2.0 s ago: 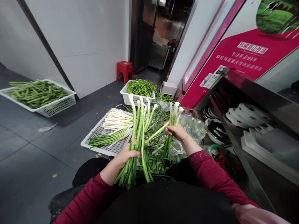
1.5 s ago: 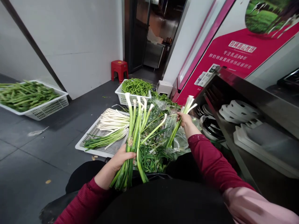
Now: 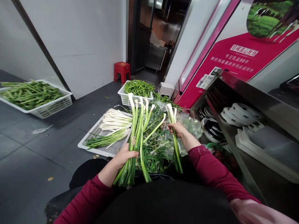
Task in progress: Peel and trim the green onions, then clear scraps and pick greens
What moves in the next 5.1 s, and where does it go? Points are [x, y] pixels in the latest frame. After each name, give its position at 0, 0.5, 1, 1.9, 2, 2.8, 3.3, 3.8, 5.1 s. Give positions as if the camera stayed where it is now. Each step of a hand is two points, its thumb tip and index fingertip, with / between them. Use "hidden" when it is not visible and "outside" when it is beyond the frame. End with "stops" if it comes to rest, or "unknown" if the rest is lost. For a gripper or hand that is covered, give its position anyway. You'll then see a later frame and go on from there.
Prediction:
large bunch of green onions: [135, 138] [140, 140] [124, 134] [94, 128] [100, 126] [145, 136] [148, 140] [135, 135] [136, 137]
small bunch of peeled green onions: [174, 135] [163, 136] [166, 125] [115, 134] [112, 137] stops
left hand: [139, 154]/[139, 153] [143, 156]/[144, 154] [133, 149]/[134, 146] [113, 138]/[112, 141] [116, 138]/[115, 141] [149, 146]/[150, 143] [153, 149]/[154, 144] [140, 145]/[142, 142] [139, 150]/[138, 148]
right hand: [166, 125]/[168, 124] [159, 127]/[156, 121] [170, 116]/[171, 114] [118, 130]/[117, 130] [120, 130]/[119, 131] [155, 139]/[156, 140] [154, 138]/[156, 136] [184, 120]/[184, 125] [173, 121]/[174, 122]

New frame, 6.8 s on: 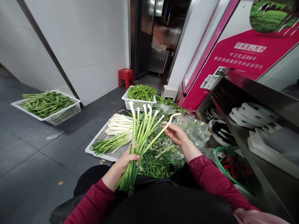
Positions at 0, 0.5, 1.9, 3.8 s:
left hand: [140, 158]/[140, 153] [142, 160]/[143, 155] [141, 156]/[142, 152] [141, 157]/[139, 159]
right hand: [169, 126]/[165, 124] [174, 127]/[169, 124] [165, 146]/[167, 145] unknown

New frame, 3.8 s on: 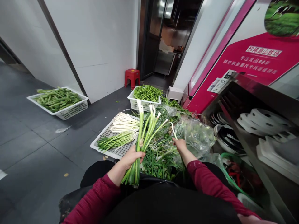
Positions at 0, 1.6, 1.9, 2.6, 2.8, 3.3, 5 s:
small bunch of thin green onions: hidden hidden [191, 139] [172, 139] [164, 143] [168, 144] [184, 142]
left hand: [145, 155]/[143, 157] [146, 153]/[144, 155] [146, 153]/[143, 155] [148, 155]/[150, 151] [148, 157]/[152, 151] [145, 152]/[148, 148] [142, 151]/[141, 151]

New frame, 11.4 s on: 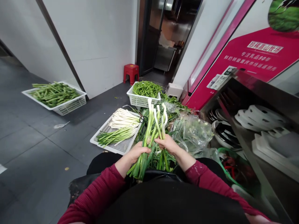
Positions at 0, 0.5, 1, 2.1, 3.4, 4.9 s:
large bunch of green onions: [147, 140] [146, 143] [141, 140] [147, 135] [138, 137] [149, 141]
small bunch of thin green onions: [163, 138] [185, 130] [201, 124] [167, 135] hidden [167, 140]
left hand: [151, 151]/[153, 148] [152, 152]/[153, 150] [147, 150]/[149, 148] [149, 148]/[151, 143] [144, 147]/[146, 141] [155, 151]/[157, 145]

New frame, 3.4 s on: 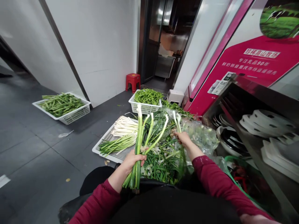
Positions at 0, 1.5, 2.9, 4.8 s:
large bunch of green onions: [140, 146] [151, 150] [146, 147] [144, 146]
small bunch of thin green onions: hidden [169, 150] hidden [191, 143]
left hand: [146, 157]/[148, 151] [157, 162]/[159, 155] [153, 153]/[152, 157] [150, 158]/[146, 156]

